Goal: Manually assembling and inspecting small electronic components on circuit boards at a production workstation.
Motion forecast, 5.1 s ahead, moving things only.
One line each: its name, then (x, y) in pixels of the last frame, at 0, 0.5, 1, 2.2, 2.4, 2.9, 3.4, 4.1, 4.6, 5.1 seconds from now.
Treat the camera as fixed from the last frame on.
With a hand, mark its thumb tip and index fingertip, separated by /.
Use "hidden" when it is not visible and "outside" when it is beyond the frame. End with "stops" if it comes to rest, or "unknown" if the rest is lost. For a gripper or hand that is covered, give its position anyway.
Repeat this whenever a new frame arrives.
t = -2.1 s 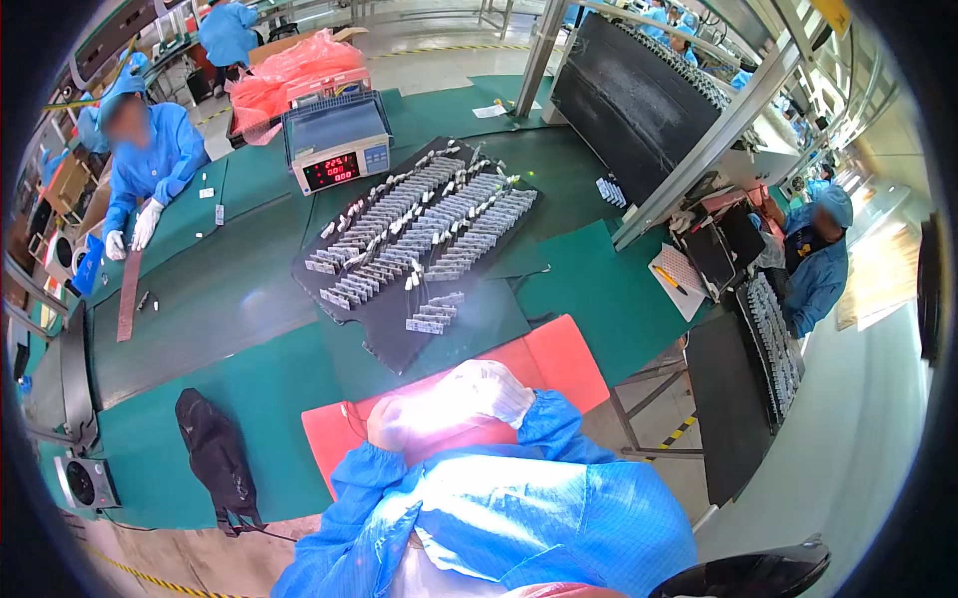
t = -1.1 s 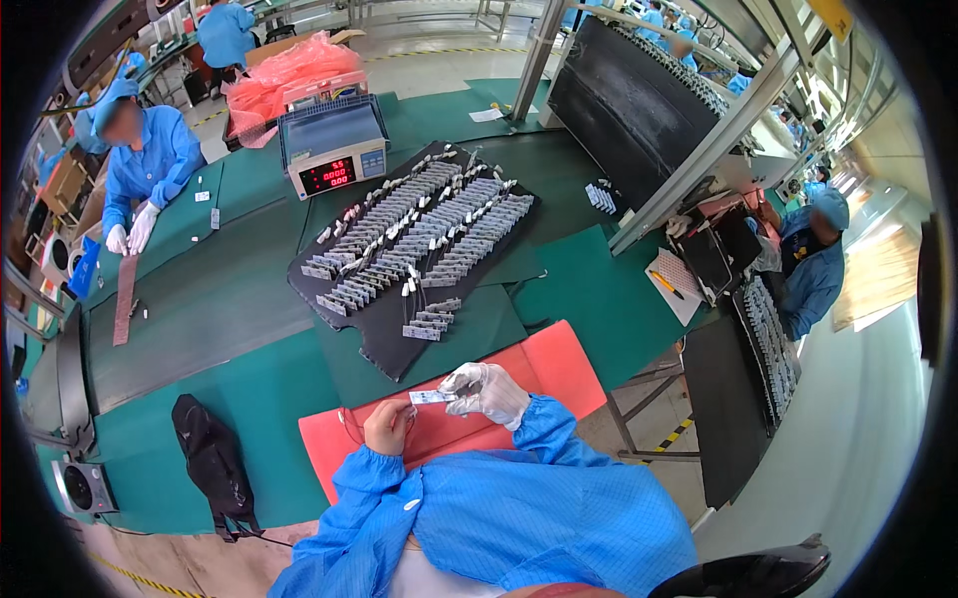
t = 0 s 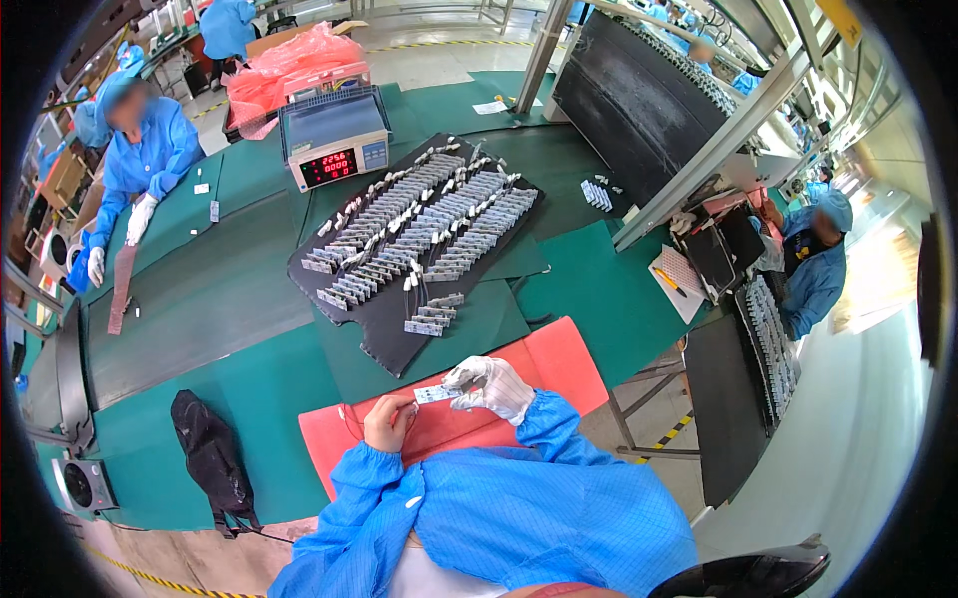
small LED circuit board with wire: (437, 393) (450, 400) (441, 381) (441, 380) (448, 382) (280, 337) (169, 275) stops
bunch of LED circuit boards: (596, 194) (596, 194) (596, 194) (596, 194) (596, 194) (596, 194) (570, 181) (566, 309) (468, 459) (441, 466)
left hand: (406, 410)/(406, 402) (411, 421)/(407, 408) (416, 406)/(416, 398) (419, 406)/(419, 399) (432, 403)/(428, 395) (278, 360)/(271, 350) (319, 409)/(295, 394) (366, 382)/(354, 362) (407, 418)/(409, 409) (405, 413)/(407, 407)
right hand: (455, 407)/(452, 385) (461, 398)/(453, 388) (459, 374)/(456, 369) (464, 378)/(465, 368) (471, 369)/(465, 371) (522, 280)/(527, 270) (552, 204)/(579, 190) (506, 335)/(483, 332) (450, 386)/(427, 390) (434, 398)/(423, 399)

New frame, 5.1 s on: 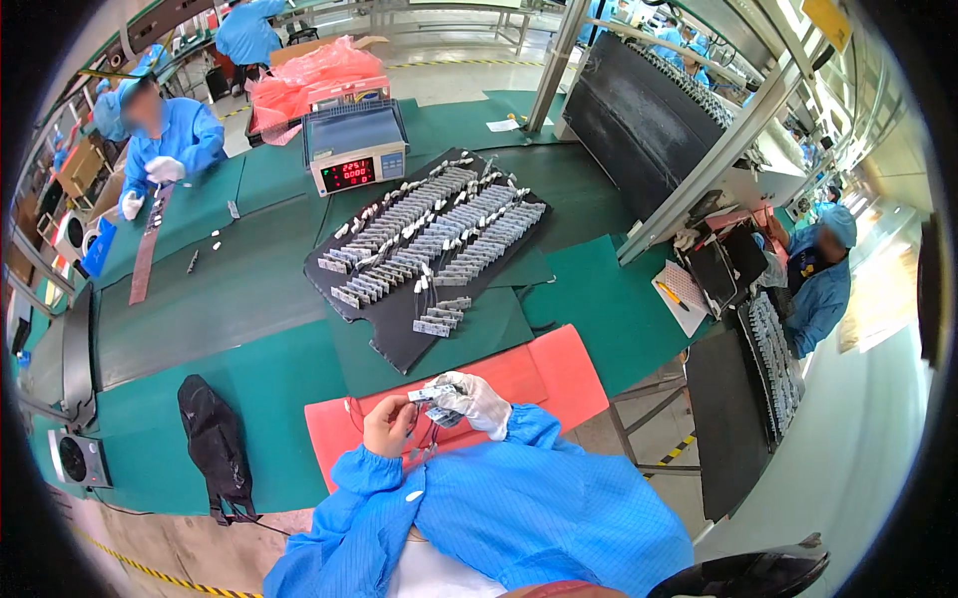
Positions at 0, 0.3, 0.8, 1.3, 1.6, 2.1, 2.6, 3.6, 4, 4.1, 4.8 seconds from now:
bunch of LED circuit boards: (440, 404) (437, 406) (434, 406) (436, 401) (437, 400) (434, 399) (450, 395) (454, 399) (453, 398) (458, 405) (459, 413)
left hand: (409, 407)/(412, 401) (408, 407)/(409, 403) (406, 408)/(408, 405) (412, 415)/(411, 408) (413, 415)/(412, 406) (408, 409)/(409, 397) (431, 411)/(429, 404) (423, 406)/(422, 397) (421, 414)/(426, 408) (419, 418)/(424, 410) (429, 401)/(417, 394)
right hand: (439, 390)/(428, 392) (438, 390)/(426, 392) (438, 393)/(427, 393) (442, 393)/(429, 385) (441, 388)/(427, 385) (442, 385)/(429, 381) (462, 375)/(450, 371) (467, 372)/(449, 377) (466, 368)/(449, 372) (466, 372)/(449, 378) (464, 398)/(455, 375)

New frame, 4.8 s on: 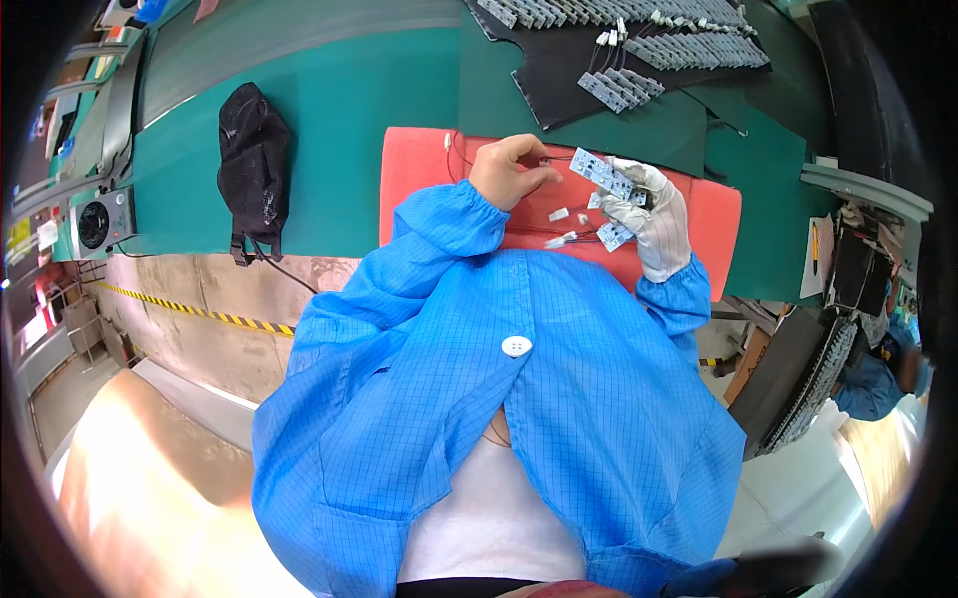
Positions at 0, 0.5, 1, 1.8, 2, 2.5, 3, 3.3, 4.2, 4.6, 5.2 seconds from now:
bunch of LED circuit boards: (615, 227) (620, 235) (623, 223) (632, 222) (630, 221) (630, 220) (632, 224) (639, 226) (598, 218) (610, 238) (625, 228)
small LED circuit board with wire: hidden hidden hidden hidden hidden hidden hidden hidden (596, 155) (596, 180) (600, 168)
left hand: (555, 177)/(544, 161) (552, 181)/(549, 169) (544, 178)/(554, 169) (546, 178)/(556, 168) (546, 179)/(557, 169) (546, 178)/(556, 166) (551, 180)/(556, 168) (567, 169)/(572, 163) (554, 169)/(554, 152) (540, 167)/(553, 158) (544, 180)/(557, 170)
right hand: (609, 201)/(610, 166) (617, 203)/(612, 177) (625, 175)/(609, 199) (635, 176)/(620, 178) (633, 172)/(620, 190) (635, 182)/(621, 172) (638, 186)/(624, 176) (642, 186)/(631, 168) (613, 170)/(586, 161) (605, 207)/(610, 168) (627, 176)/(614, 161)

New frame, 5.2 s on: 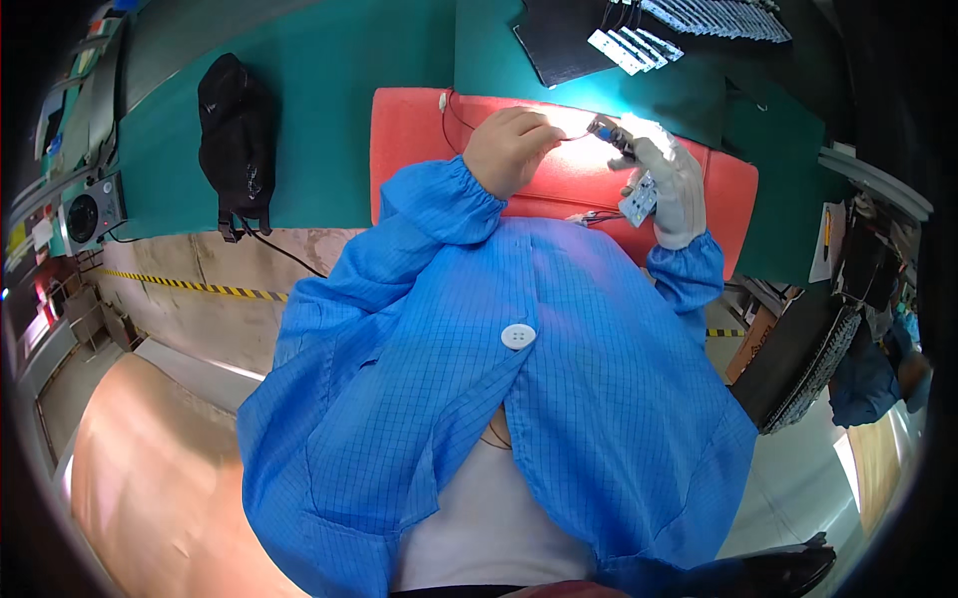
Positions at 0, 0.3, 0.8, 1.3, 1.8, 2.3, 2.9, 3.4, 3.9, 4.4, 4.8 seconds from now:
bunch of LED circuit boards: (638, 200) (640, 197) (638, 196) (645, 183) (626, 139) (626, 173) (620, 200) (643, 202) (644, 195) (644, 192) (630, 147)
small LED circuit board with wire: (612, 135) (613, 144) (614, 134) (602, 113) hidden hidden hidden hidden hidden hidden hidden
small LED circuit board with wire: hidden hidden hidden hidden hidden (620, 120) (605, 145) (615, 140) (620, 130) (624, 129) hidden
left hand: (549, 145)/(564, 134) (545, 146)/(563, 132) (539, 147)/(563, 131) (553, 93)/(559, 92) (563, 142)/(574, 134) (570, 161)/(565, 149) (566, 143)/(551, 129) (553, 141)/(563, 131) (551, 141)/(563, 129) (565, 143)/(576, 131) (442, 16)/outside
right hand: (642, 145)/(627, 127) (645, 137)/(624, 131) (650, 134)/(628, 126) (671, 138)/(641, 126) (658, 139)/(640, 111) (646, 136)/(627, 125) (628, 171)/(631, 140) (649, 132)/(632, 129) (656, 131)/(639, 127) (663, 130)/(642, 125) (668, 146)/(650, 120)

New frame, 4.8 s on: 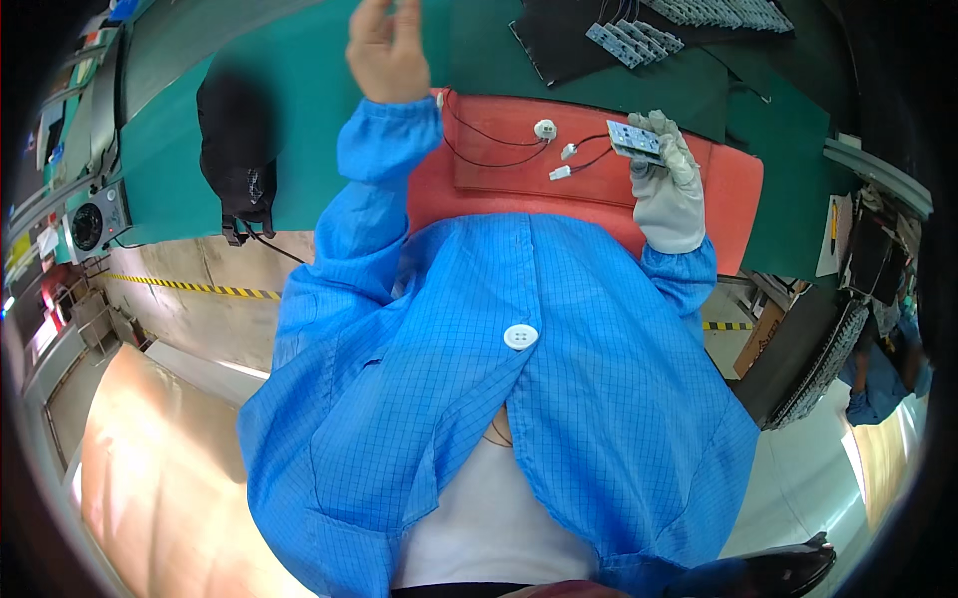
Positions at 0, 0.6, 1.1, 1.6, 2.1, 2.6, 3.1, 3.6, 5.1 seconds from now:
bunch of LED circuit boards: (635, 142) (631, 128) (637, 162) (611, 173) (609, 185) (634, 194) (639, 182) (646, 179) (604, 125)
small LED circuit board with wire: hidden hidden (632, 111) (609, 129) (604, 140) (602, 136) (608, 120) (603, 137) hidden
left hand: (443, 14)/outside (577, 144)/(581, 135) (575, 136)/(574, 122) (554, 126)/(564, 114) (550, 137)/(561, 126) (552, 143)/(566, 129) (552, 142)/(566, 128) (568, 123)/(572, 113) (556, 143)/(569, 131)
right hand: (672, 141)/(654, 115) (671, 141)/(658, 113) (662, 136)/(646, 116) (632, 166)/(643, 133) (627, 170)/(636, 135) (643, 134)/(627, 127) (650, 129)/(635, 120) (666, 137)/(658, 109) (635, 146)/(633, 122)

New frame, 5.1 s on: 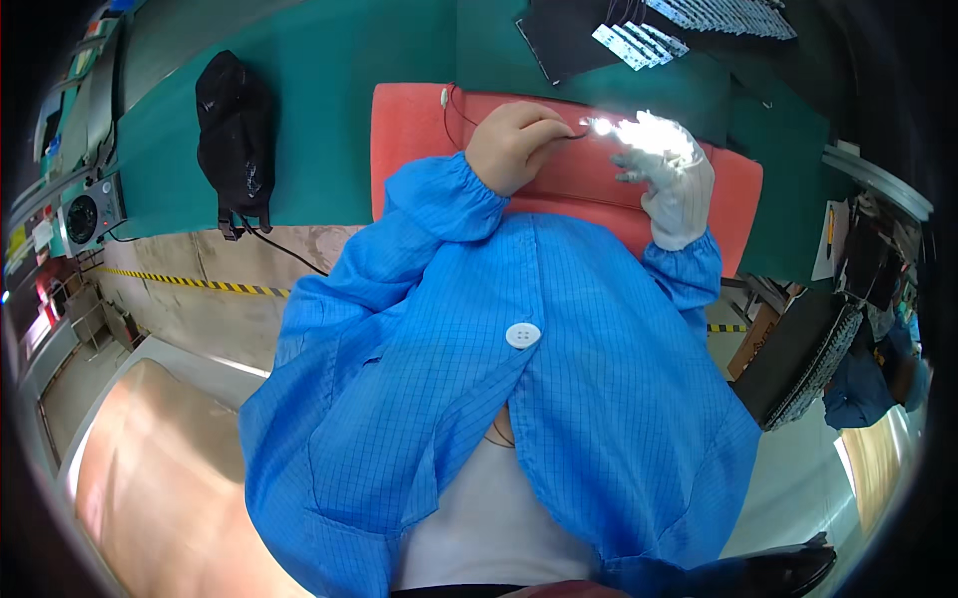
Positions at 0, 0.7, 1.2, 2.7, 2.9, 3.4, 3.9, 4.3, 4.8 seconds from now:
bunch of LED circuit boards: (621, 130) (628, 133) (694, 127) hidden hidden hidden hidden hidden hidden
bunch of LED circuit boards: (639, 45) (639, 45) (639, 45) (584, 141) (574, 135) (589, 141) (586, 142) stops
left hand: (557, 143)/(570, 131) (553, 141)/(570, 129) (582, 150)/(587, 135) (544, 138)/(553, 124) (542, 131)/(546, 128) (567, 146)/(561, 140) (566, 147)/(555, 145) (563, 148)/(559, 138) (559, 151)/(560, 137)
right hand: (637, 147)/(635, 123) (648, 124)/(630, 128) (660, 115)/(649, 101) (620, 118)/(573, 118) (615, 110)/(570, 110) (632, 109)/(581, 114) (625, 108)/(583, 112) stops

